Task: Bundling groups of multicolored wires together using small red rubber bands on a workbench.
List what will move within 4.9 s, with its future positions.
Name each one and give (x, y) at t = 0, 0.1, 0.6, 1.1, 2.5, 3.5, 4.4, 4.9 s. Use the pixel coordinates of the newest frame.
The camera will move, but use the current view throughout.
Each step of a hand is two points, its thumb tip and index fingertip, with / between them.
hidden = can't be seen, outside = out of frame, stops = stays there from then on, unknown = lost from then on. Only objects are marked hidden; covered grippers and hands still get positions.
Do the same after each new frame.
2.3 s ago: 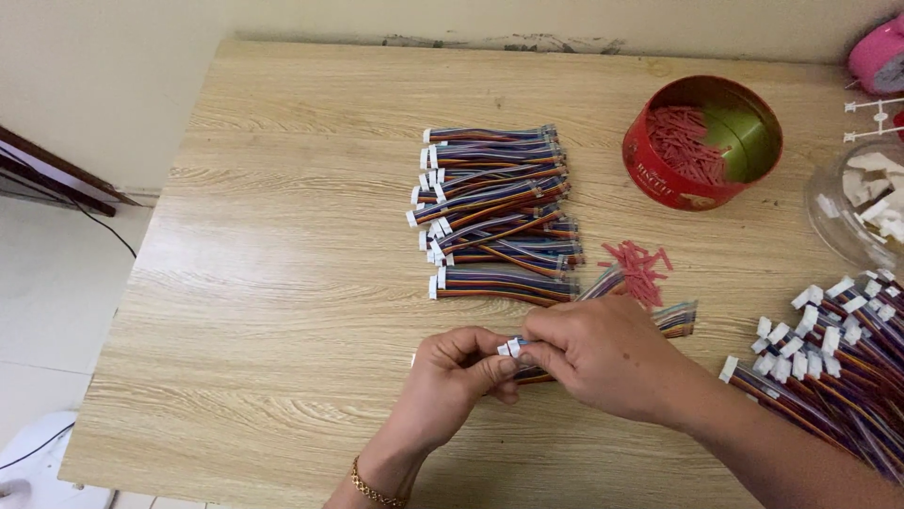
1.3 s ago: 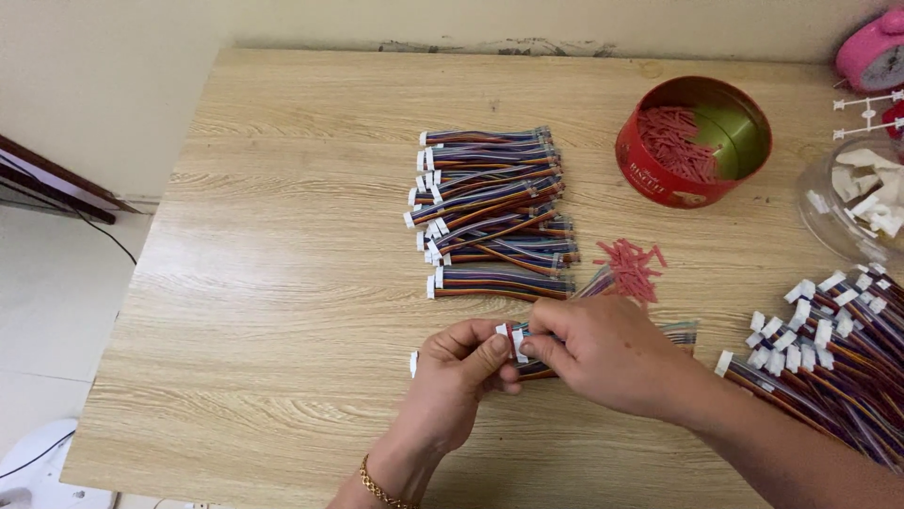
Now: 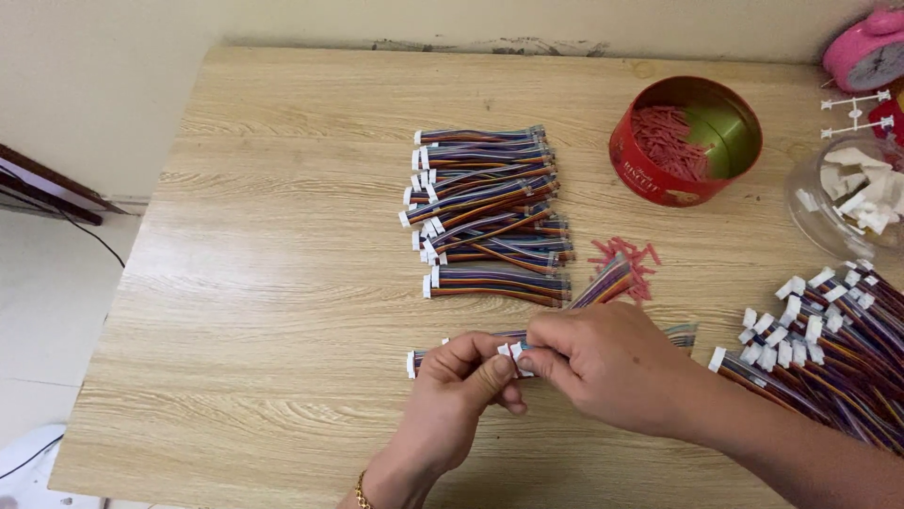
multicolored wire harness with white connector: (596, 344) (596, 346) (597, 329) (592, 336) (499, 373) stops
multicolored wire harness with white connector: (579, 308) (579, 309) (574, 304) (564, 304) (527, 341) (520, 279) (555, 285) (561, 291)
left hand: (507, 360)/(520, 357) (509, 362)/(520, 360) (500, 333)/(514, 329) (500, 339)/(514, 332) (448, 334)/(458, 335) (448, 301)/(461, 310) (476, 305)/(488, 305) (482, 309)/(495, 313)
right hand: (526, 362)/(549, 354) (525, 364)/(548, 358) (528, 336)/(541, 334) (522, 339)/(538, 338) (593, 283)/(591, 285) (622, 271)/(612, 262) (512, 336)/(503, 322) (511, 332)/(517, 293)

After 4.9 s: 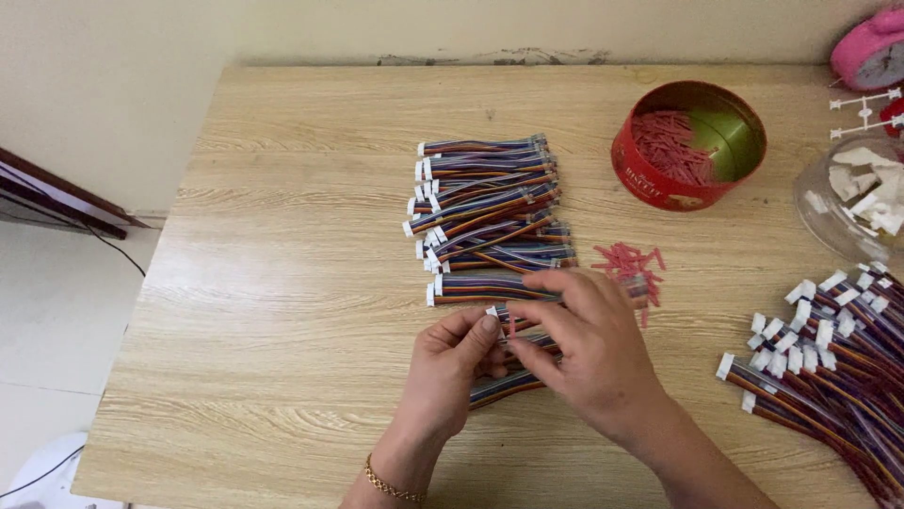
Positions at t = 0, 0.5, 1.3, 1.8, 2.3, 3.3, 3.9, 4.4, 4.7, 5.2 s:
multicolored wire harness with white connector: (568, 301) (584, 333) (601, 341) (600, 349) (591, 346) (573, 338) (479, 334) (491, 332) (497, 327) (551, 309)
multicolored wire harness with white connector: (476, 211) (476, 211) (476, 211) (476, 211) (476, 211) (476, 211) (476, 211) (476, 211) (479, 192) (581, 308)
small red plastic strip: (511, 324) hidden hidden hidden hidden hidden hidden hidden hidden (468, 319)
left hand: (490, 319)/(503, 324) (504, 332)/(514, 331) (506, 337)/(512, 332) (516, 334)/(507, 330) (511, 336)/(511, 337) (498, 334)/(503, 330) (408, 342)/(416, 337) (418, 338)/(425, 336) (428, 336)/(434, 333) (461, 319)/(469, 314)
right hand: (517, 342)/(522, 304) (514, 357)/(505, 320) (525, 363)/(521, 327) (535, 363)/(519, 328) (523, 371)/(512, 327) (512, 361)/(502, 323) (442, 260)/(442, 239) (439, 231)/(448, 215) (423, 216)/(424, 204) (494, 333)/(502, 310)

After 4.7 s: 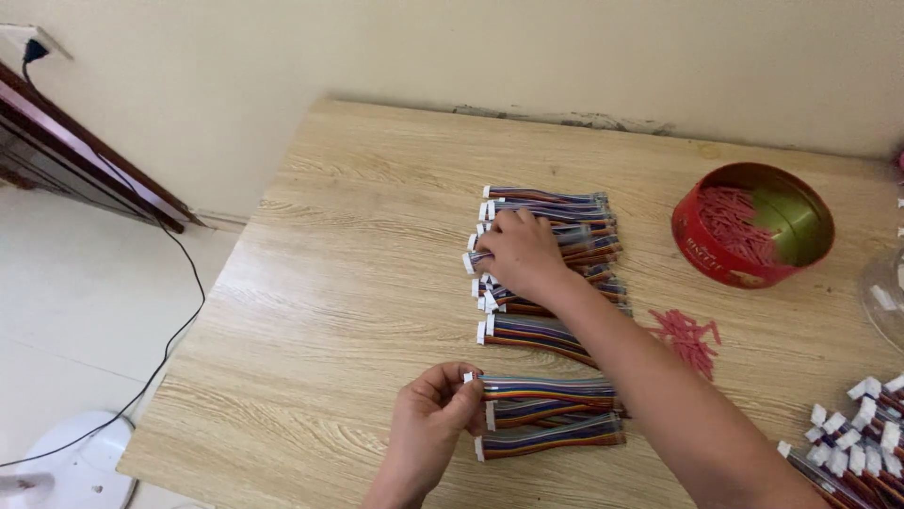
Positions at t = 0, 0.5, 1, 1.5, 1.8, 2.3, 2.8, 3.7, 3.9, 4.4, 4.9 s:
multicolored wire harness with white connector: (545, 386) (606, 379) (638, 413) (641, 421) (643, 413) (643, 422) (630, 431) (604, 429) (599, 425) (609, 366) (608, 364)
multicolored wire harness with white connector: (540, 249) (650, 387) (656, 409) (654, 415) (659, 412) (657, 422) (652, 447) (716, 391) (718, 379) (713, 486) (618, 463)
small red plastic strip: hidden (520, 374) (544, 406) (550, 424) (551, 413) (552, 409) hidden hidden hidden hidden hidden
small red plastic strip: hidden hidden hidden hidden hidden hidden hidden hidden hidden (638, 417) (540, 404)
left hand: (476, 383)/(481, 381) (514, 373)/(520, 369) (542, 415)/(547, 406) (551, 431)/(554, 427) (545, 414)/(556, 405) (543, 407)/(549, 403) (540, 411)/(550, 402) (533, 409)/(543, 390) (526, 404)/(535, 391) (514, 378)/(522, 372) (519, 378)/(530, 375)
right hand: (482, 263)/(484, 252) (557, 396)/(565, 374) (568, 415)/(582, 404) (568, 433)/(584, 426) (569, 420)/(581, 412) (574, 422)/(588, 415) (573, 427)/(587, 424) (644, 372)/(642, 366) (646, 371)/(649, 354) (643, 435)/(639, 412) (557, 426)/(546, 414)

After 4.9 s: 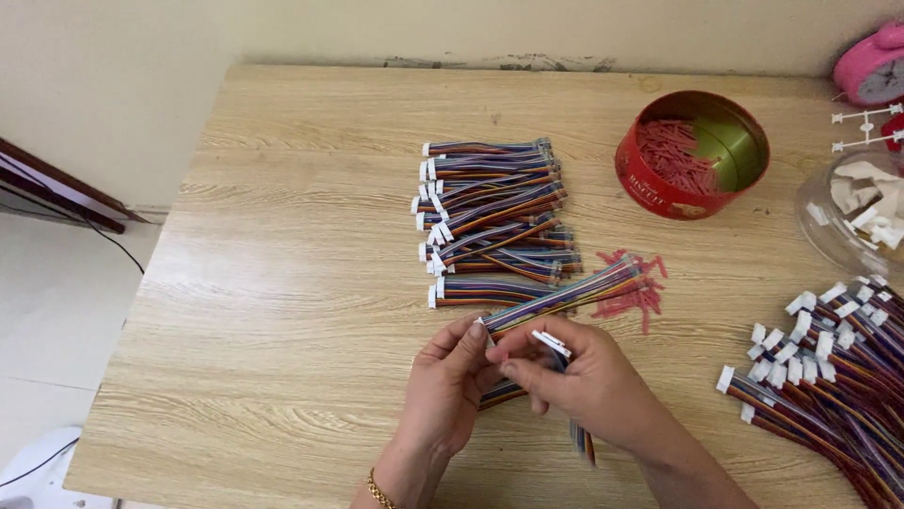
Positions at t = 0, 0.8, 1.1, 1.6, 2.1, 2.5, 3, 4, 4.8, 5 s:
multicolored wire harness with white connector: (558, 300) (572, 333) (562, 334) (581, 321) (591, 331) (580, 329) stops
multicolored wire harness with white connector: (569, 392) (586, 372) (582, 372) (598, 367) (602, 377) (597, 375) (593, 375) (604, 371) (611, 373) (618, 358)
left hand: (472, 326)/(484, 321) (498, 345)/(485, 307) (496, 345)/(483, 308) (487, 342)/(495, 326) (503, 352)/(507, 333) (499, 349)/(487, 311) (497, 347)/(476, 307) (496, 350)/(493, 322) (505, 347)/(508, 330) (497, 342)/(500, 324)
right hand: (510, 366)/(500, 357) (529, 373)/(501, 327) (516, 382)/(501, 331) (528, 376)/(506, 330) (526, 373)/(511, 340) (531, 371)/(505, 340) (528, 370)/(505, 342) (529, 374)/(512, 336) (536, 388)/(513, 334) (534, 399)/(548, 299)

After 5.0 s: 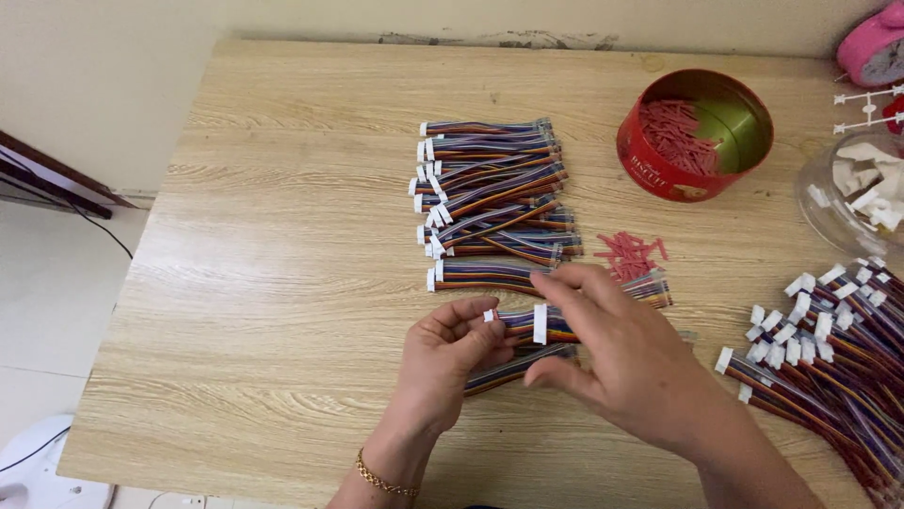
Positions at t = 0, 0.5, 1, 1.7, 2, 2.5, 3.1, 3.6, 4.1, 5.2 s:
multicolored wire harness with white connector: (576, 304) (581, 305) (602, 342) (580, 315) (578, 305) (578, 303) (584, 310) (579, 308) (579, 309) (607, 336)
multicolored wire harness with white connector: (614, 334) (620, 332) (564, 309) (628, 324) (596, 332) (591, 325) (604, 332) (598, 330) (597, 331) (572, 321)
small red plastic strip: (496, 315) (510, 326) (511, 346) hidden hidden hidden (514, 333) (510, 331) (502, 322) hidden
left hand: (492, 322)/(495, 304) (503, 335)/(508, 313) (514, 357)/(516, 343) (506, 331)/(513, 309) (509, 327)/(505, 304) (506, 329)/(505, 300) (503, 327)/(510, 305) (499, 325)/(505, 300) (501, 324)/(506, 298) (515, 349)/(532, 326)
right hand: (529, 375)/(544, 276) (534, 333)/(549, 325) (527, 355)/(545, 348) (541, 321)/(558, 318) (532, 356)/(508, 310) (553, 354)/(510, 310) (558, 364)/(511, 314) (547, 359)/(507, 316) (517, 383)/(518, 289) (534, 352)/(551, 344)

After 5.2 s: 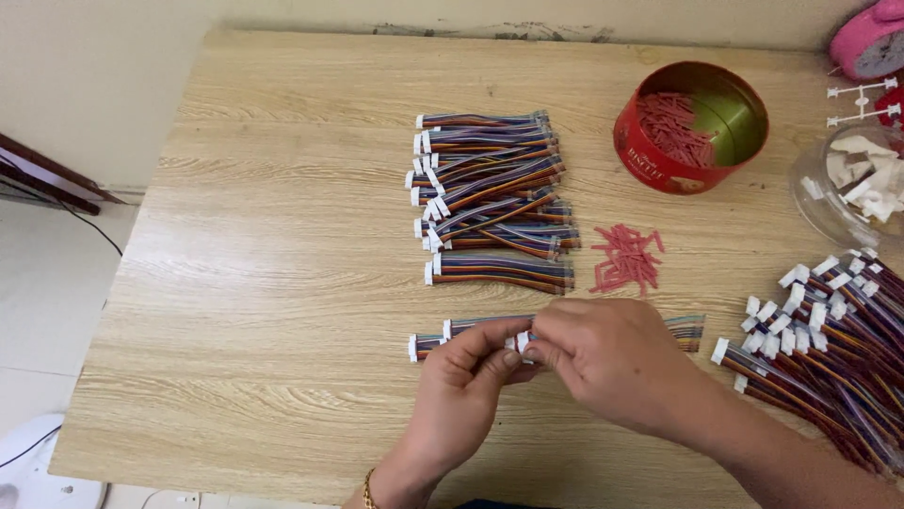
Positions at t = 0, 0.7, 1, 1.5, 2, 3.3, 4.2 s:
multicolored wire harness with white connector: (605, 336) (605, 333) (604, 334) (527, 324) (484, 328) (497, 329) (497, 329)
multicolored wire harness with white connector: (572, 322) (573, 314) (574, 319) (629, 338) (576, 341) (684, 304) (679, 308)
multicolored wire harness with white connector: (494, 219) (494, 219) (494, 219) (494, 219) (494, 219) (488, 222) (525, 260)
left hand: (514, 350)/(530, 326) (508, 345)/(517, 339) (511, 345)/(521, 338) (460, 323)/(469, 313) (483, 332)/(479, 308) (441, 244)/(419, 239) (452, 278)/(460, 261)
right hand: (534, 353)/(551, 345) (539, 350)/(549, 339) (535, 349)/(552, 345) (556, 329)/(569, 315) (515, 342)/(519, 329) (630, 287)/(637, 274) (632, 277)/(628, 274)

